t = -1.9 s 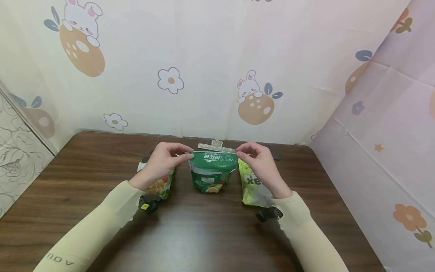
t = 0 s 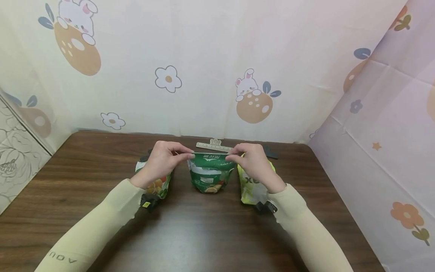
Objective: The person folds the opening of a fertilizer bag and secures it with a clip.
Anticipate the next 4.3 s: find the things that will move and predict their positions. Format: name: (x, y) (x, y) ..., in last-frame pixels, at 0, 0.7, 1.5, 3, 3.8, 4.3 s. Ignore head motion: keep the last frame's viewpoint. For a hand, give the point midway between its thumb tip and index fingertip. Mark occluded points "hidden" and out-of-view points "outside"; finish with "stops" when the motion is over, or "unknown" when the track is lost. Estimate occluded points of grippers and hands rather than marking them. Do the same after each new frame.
right hand: (233, 160) (236, 159) (244, 148) (224, 144) stops

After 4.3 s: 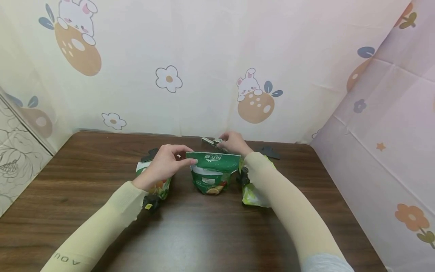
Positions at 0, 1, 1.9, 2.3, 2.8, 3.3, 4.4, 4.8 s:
white piano-key clip: (215, 144) (217, 138) (214, 149) (211, 152) (210, 154) (214, 153) stops
left hand: (202, 160) (199, 164) (200, 163) (200, 164) (200, 167) stops
right hand: (225, 143) (228, 133) (224, 142) (221, 146) (219, 149) (221, 147) (238, 172) (236, 168)

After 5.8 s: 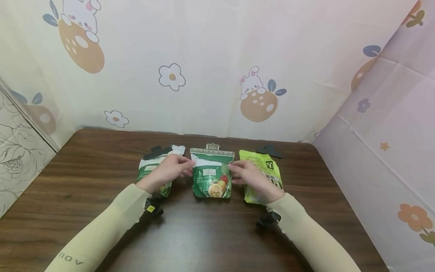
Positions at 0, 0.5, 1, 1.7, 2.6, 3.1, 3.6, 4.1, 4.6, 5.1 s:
dark green fertilizer pouch: (212, 176) (211, 177) (214, 185) stops
white piano-key clip: (212, 151) (211, 156) (196, 157) stops
left hand: (201, 164) (201, 166) (201, 168) (215, 170) (245, 155) (252, 151) (255, 155) (261, 153) (272, 153) (277, 155)
right hand: (236, 166) (235, 170) (238, 172) (265, 166) (288, 168) (286, 171) stops

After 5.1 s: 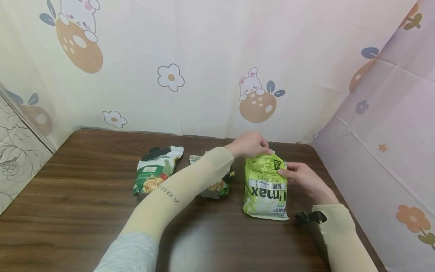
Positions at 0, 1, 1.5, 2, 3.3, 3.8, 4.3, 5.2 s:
lime green fertilizer bag: (265, 185) (264, 177) stops
left hand: (276, 156) (276, 150) (283, 155) (286, 156) (290, 156) (290, 156) (291, 158) (285, 157)
right hand: (283, 171) (289, 169) (297, 170) (296, 170) (298, 168) (290, 158) (288, 158) (286, 158)

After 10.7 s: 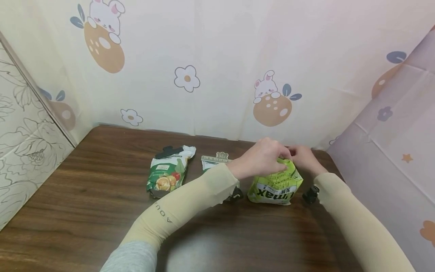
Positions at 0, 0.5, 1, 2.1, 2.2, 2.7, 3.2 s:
black bag clip: (291, 150) (294, 153) (299, 159) (295, 168) (293, 167) (291, 168) (291, 165)
left hand: (297, 166) (297, 164) (295, 162) (291, 160) (290, 160) (291, 159) (289, 156)
right hand: (291, 156) (298, 153) (313, 152) (307, 161) (306, 162) (304, 162) (301, 161)

